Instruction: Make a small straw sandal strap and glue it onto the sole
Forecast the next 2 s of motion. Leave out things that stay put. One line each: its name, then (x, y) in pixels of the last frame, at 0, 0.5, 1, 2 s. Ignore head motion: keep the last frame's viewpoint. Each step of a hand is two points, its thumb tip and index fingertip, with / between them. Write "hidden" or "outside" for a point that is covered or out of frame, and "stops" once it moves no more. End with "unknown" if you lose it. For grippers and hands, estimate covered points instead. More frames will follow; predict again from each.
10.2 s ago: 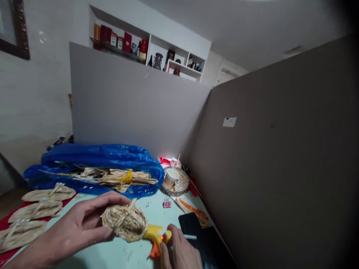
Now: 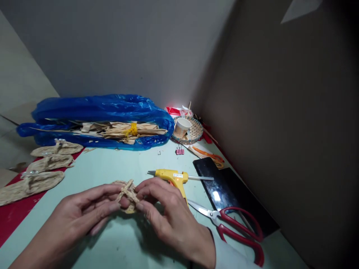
small woven straw sandal: (128, 197) (137, 208) (136, 206) (135, 191)
left hand: (124, 197)/(122, 191) (139, 200)/(135, 196) (140, 199)/(134, 200) (129, 192)/(126, 188)
right hand: (138, 201)/(134, 204) (139, 199)/(134, 205) (141, 201)/(140, 210) (132, 210)/(137, 181)

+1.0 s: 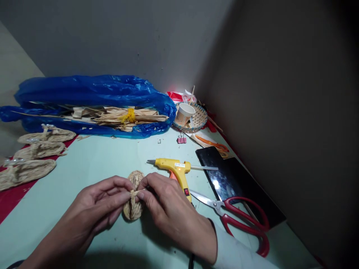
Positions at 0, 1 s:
small woven straw sandal: (134, 197) (132, 181)
left hand: (138, 190)/(132, 190) (125, 183)/(123, 178)
right hand: (140, 191)/(139, 201) (129, 201)/(135, 170)

